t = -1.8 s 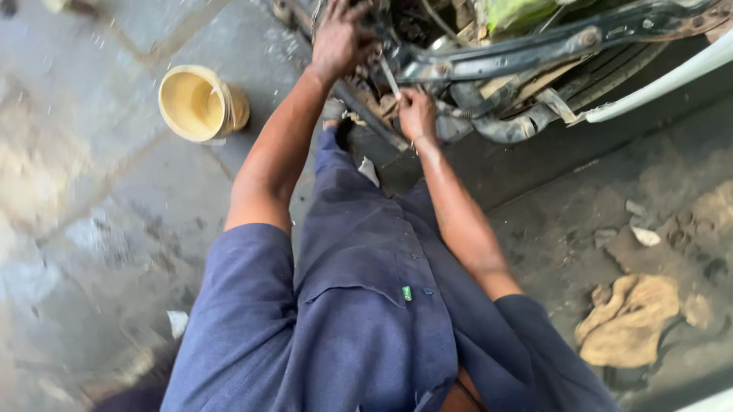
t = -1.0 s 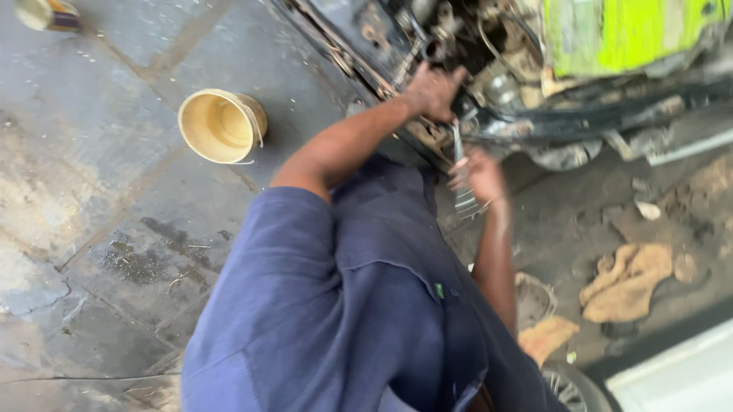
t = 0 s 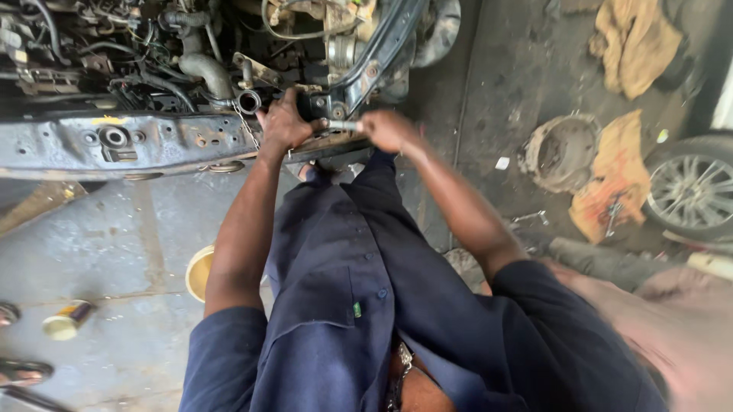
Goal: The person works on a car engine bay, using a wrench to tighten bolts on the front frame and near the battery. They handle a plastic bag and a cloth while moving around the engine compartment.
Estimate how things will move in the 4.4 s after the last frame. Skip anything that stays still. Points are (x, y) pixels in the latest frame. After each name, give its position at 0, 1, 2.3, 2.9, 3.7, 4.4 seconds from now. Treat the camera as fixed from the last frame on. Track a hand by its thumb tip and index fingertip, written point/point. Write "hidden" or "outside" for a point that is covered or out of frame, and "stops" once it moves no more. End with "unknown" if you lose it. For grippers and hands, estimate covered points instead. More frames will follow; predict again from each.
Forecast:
silver ring wrench: (362, 127) (358, 113) (362, 149) (368, 107) (343, 156) (358, 150)
right hand: (357, 130)/(358, 134) (354, 116)/(353, 116) (342, 134)/(342, 138) (357, 108)/(360, 109) (343, 146)/(340, 147) (346, 141)/(345, 145)

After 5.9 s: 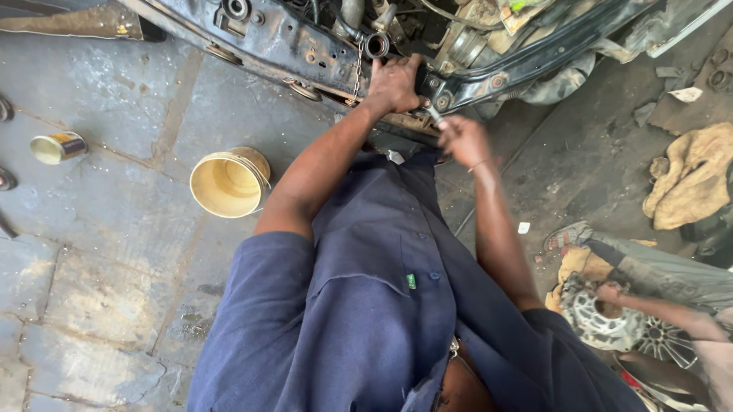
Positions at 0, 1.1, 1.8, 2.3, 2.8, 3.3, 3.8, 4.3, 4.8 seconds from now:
silver ring wrench: (444, 127) (473, 108) (437, 143) (440, 136) (462, 112) (437, 129) (451, 122) (465, 114) (563, 119)
left hand: (428, 104)/(418, 61) (420, 96)/(425, 53) (433, 102)/(421, 63) (428, 101)/(420, 59) (439, 74)/(438, 65) (440, 86)/(437, 64) (441, 83)/(443, 65) (440, 82)/(441, 65) (451, 70)/(440, 65)
right hand: (441, 122)/(437, 124) (464, 108)/(465, 113) (442, 127)/(435, 128) (442, 124)/(437, 126) (459, 106)/(456, 113) (441, 121)/(434, 122) (453, 118)/(449, 114) (460, 115)/(462, 108) (563, 113)/(556, 109)

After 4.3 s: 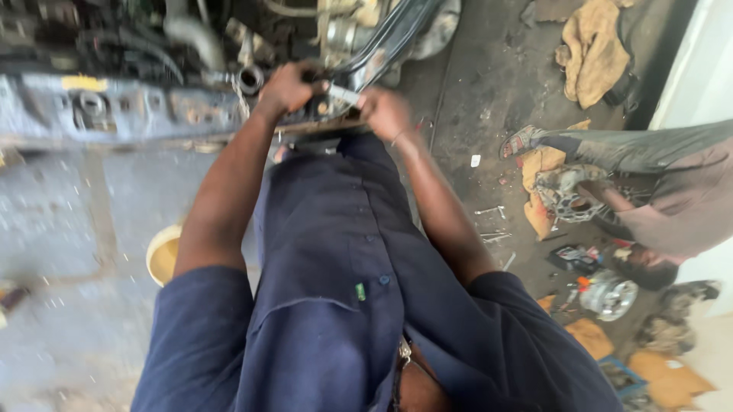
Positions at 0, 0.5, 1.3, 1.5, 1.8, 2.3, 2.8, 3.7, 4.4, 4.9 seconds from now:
silver ring wrench: (364, 103) (449, 70) outside outside outside outside outside outside outside outside
left hand: (325, 88)/(319, 71) (329, 75)/(317, 73) outside outside outside outside outside outside outside outside
right hand: (361, 107)/(359, 100) (446, 66)/(439, 64) outside outside outside outside outside outside outside outside

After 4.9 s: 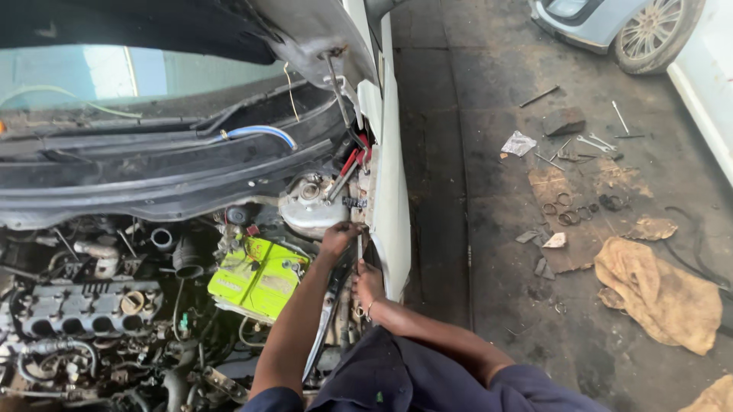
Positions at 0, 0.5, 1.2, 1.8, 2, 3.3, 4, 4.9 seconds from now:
silver ring wrench: (361, 268) (389, 260) (368, 273) (393, 261) (394, 258) (355, 271) (374, 270) (390, 256)
right hand: (361, 263)/(356, 268) (383, 252)/(377, 262) (369, 268)/(364, 277) (389, 253)/(387, 264) (390, 255)/(387, 262) (357, 264)/(350, 275) (374, 271)/(366, 281) (388, 256)/(385, 267)

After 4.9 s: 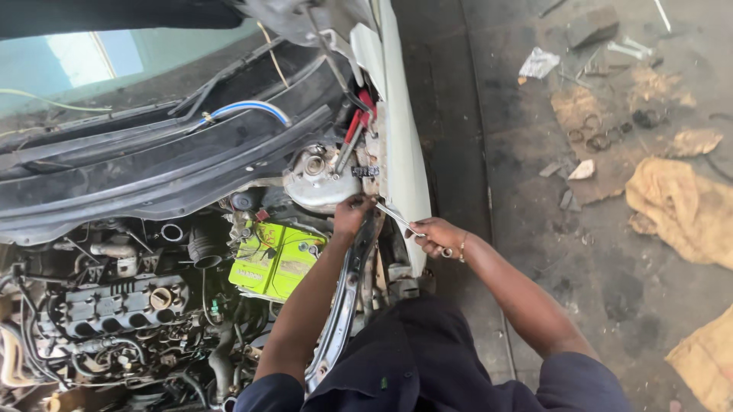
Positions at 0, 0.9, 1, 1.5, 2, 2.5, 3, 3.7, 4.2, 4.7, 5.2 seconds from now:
silver ring wrench: (412, 228) (374, 247) (385, 249) (385, 239) (405, 234) (378, 238) (392, 237) (415, 226) (376, 239) (406, 236) (399, 240)
right hand: (410, 228)/(408, 240) (374, 248)/(366, 256) (385, 246)/(379, 255) (383, 235)/(380, 246) (402, 231)/(393, 243) (377, 229)/(369, 236) (386, 232)/(379, 240) (409, 220)/(403, 232) (375, 231)/(368, 240) (400, 227)/(395, 240) (401, 237)/(393, 247)

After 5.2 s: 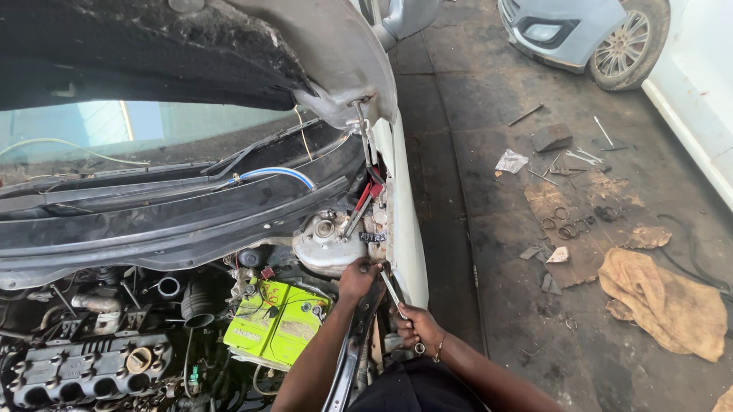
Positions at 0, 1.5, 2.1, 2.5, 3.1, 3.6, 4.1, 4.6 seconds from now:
silver ring wrench: (400, 307) (391, 307) (387, 306) (405, 308) (400, 305) (383, 306) (406, 304) (378, 307)
right hand: (401, 303)/(393, 313) (396, 299)/(392, 324) (385, 304)/(388, 323) (405, 300)/(401, 317) (401, 300)/(407, 321) (381, 303)/(381, 325) (399, 302)/(407, 317) (374, 303)/(374, 326)

